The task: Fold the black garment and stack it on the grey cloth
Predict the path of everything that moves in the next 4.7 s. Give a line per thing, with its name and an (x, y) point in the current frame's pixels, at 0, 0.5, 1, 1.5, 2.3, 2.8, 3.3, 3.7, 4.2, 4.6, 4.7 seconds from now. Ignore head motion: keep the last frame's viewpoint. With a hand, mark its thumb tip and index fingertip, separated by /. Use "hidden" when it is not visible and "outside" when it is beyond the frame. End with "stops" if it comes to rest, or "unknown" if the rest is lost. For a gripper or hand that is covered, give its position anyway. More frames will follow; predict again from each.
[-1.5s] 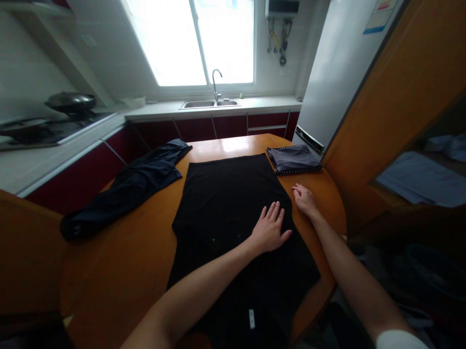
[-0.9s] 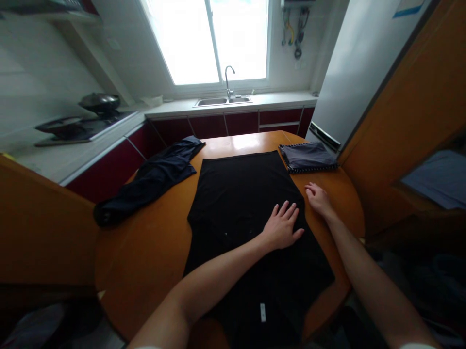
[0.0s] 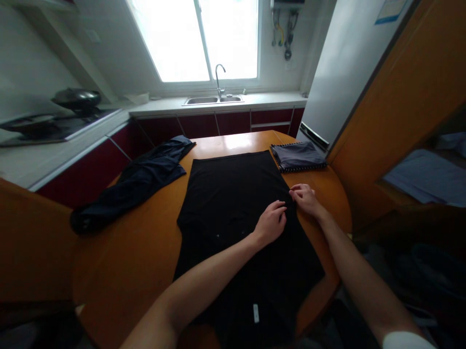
left hand: (285, 214)/(290, 209) (289, 223)/(290, 209) (291, 224)/(288, 207) (287, 220)/(285, 205) stops
right hand: (289, 192)/(293, 201) (294, 195)/(293, 196) (289, 193)/(292, 184) (298, 189)/(297, 186) (285, 196)/(278, 188) (294, 188)/(291, 182) (288, 192)/(290, 180) (294, 184)/(293, 179) (285, 189)/(287, 181) (295, 213)/(291, 198) (298, 236)/(293, 217)

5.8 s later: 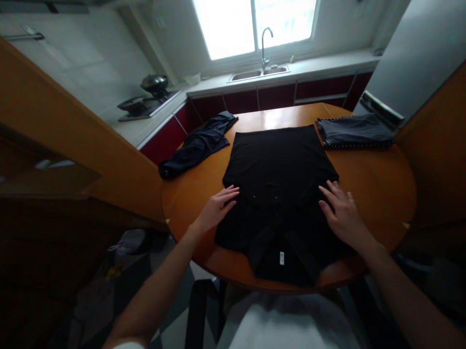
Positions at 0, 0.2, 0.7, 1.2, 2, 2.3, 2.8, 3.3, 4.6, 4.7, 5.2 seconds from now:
left hand: (237, 201)/(242, 191) (244, 212)/(247, 196) (245, 213)/(247, 195) (268, 246)/(275, 221) (256, 275)/(269, 249) (255, 254)/(263, 246) (259, 223)/(259, 226) (260, 221)/(263, 210) (256, 253)/(254, 224) (250, 250)/(250, 226) (227, 237)/(228, 233)
right hand: (322, 201)/(318, 187) (314, 207)/(315, 192) (365, 192)/(352, 186) (294, 233)/(284, 215) (315, 274)/(295, 252) (311, 257)/(301, 250) (305, 225)/(301, 219) (305, 223)/(307, 218) (308, 252)/(314, 223) (309, 252)/(314, 223) (341, 242)/(334, 225)

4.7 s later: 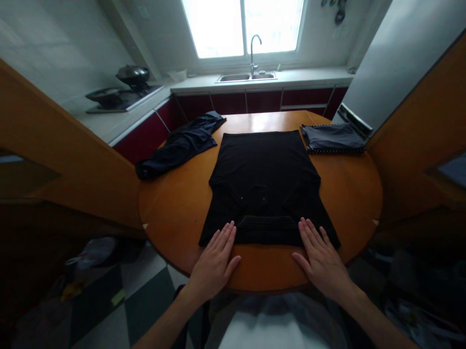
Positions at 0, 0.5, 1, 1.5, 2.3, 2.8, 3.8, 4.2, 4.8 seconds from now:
left hand: (237, 253)/(238, 229) (213, 241)/(214, 237) (214, 240)/(214, 237) (214, 240)/(213, 238) (272, 247)/(275, 224) (268, 244)/(269, 220) (294, 222)/(292, 217) (301, 226)/(312, 220) (303, 258)/(309, 234)
right hand: (294, 252)/(300, 224) (323, 241)/(317, 225) (323, 245)/(322, 246) (325, 237)/(323, 240) (282, 248)/(277, 225) (284, 245)/(282, 221) (327, 240)/(321, 233) (333, 236)/(331, 228) (330, 238)/(323, 221)

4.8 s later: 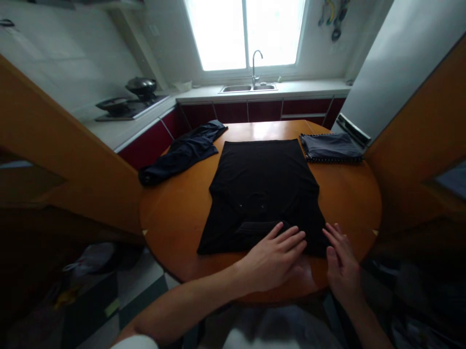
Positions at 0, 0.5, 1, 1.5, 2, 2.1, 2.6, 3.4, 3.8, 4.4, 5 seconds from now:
black polo shirt: (264, 198) (263, 196) (263, 196) (263, 196) (263, 196) (263, 196) (263, 197) (263, 181) stops
left hand: (301, 269)/(307, 244) (253, 257)/(257, 232) (245, 254)/(253, 252) (264, 252)/(274, 234) (267, 253)/(274, 233) (267, 255)/(273, 234) (253, 246)/(270, 234) (253, 218)/(260, 213) (242, 208)/(251, 200) (219, 200)/(221, 198) (219, 193)/(220, 193)
right hand: (328, 248)/(321, 230) (282, 263)/(280, 235) (282, 236)/(276, 218) (279, 243)/(273, 224) (275, 249)/(275, 224) (275, 250)/(275, 225) (284, 247)/(273, 226) (280, 215)/(279, 215) (282, 206)/(278, 201) (301, 196)/(299, 196) (303, 192)/(303, 195)

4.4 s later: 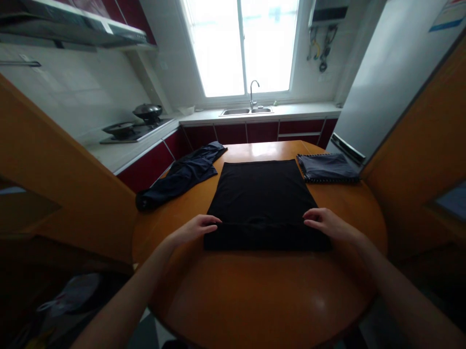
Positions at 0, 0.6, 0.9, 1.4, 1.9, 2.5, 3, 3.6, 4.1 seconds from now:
black polo shirt: (263, 207) (263, 205) (262, 198) (261, 193) (261, 192) (261, 191) (261, 191) (261, 196) (260, 225)
left hand: (218, 227)/(221, 223) (219, 219)/(220, 218) (221, 204)/(221, 203) (226, 189)/(225, 190) (227, 186)/(227, 187) (265, 206)/(267, 193) (237, 223)/(238, 206) (212, 228)/(222, 221) (199, 231)/(204, 226)
right hand: (304, 222)/(302, 221) (306, 217)/(305, 219) (301, 201)/(300, 203) (294, 187)/(293, 190) (292, 185)/(291, 187) (269, 201)/(267, 190) (287, 216)/(287, 200) (310, 225)/(293, 215) (309, 229)/(301, 222)

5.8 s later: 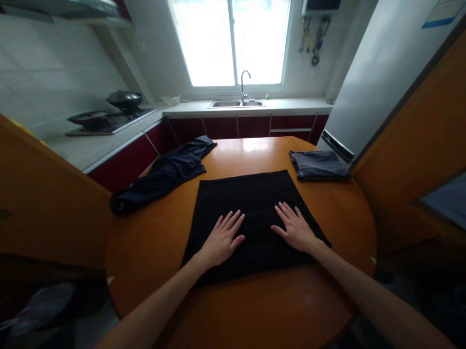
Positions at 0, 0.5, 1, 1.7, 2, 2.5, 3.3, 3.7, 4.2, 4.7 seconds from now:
left hand: (242, 236)/(244, 216) (206, 215)/(206, 217) (208, 219)/(206, 222) (246, 231)/(249, 214) (251, 237)/(254, 217) stops
right hand: (273, 227)/(273, 208) (293, 199)/(293, 204) (292, 205)/(293, 207) (269, 218)/(261, 207) (253, 235)/(248, 217) (280, 218)/(285, 203) (329, 246)/(327, 251) (328, 250)/(326, 252) (328, 250)/(328, 251) (313, 239)/(304, 224)

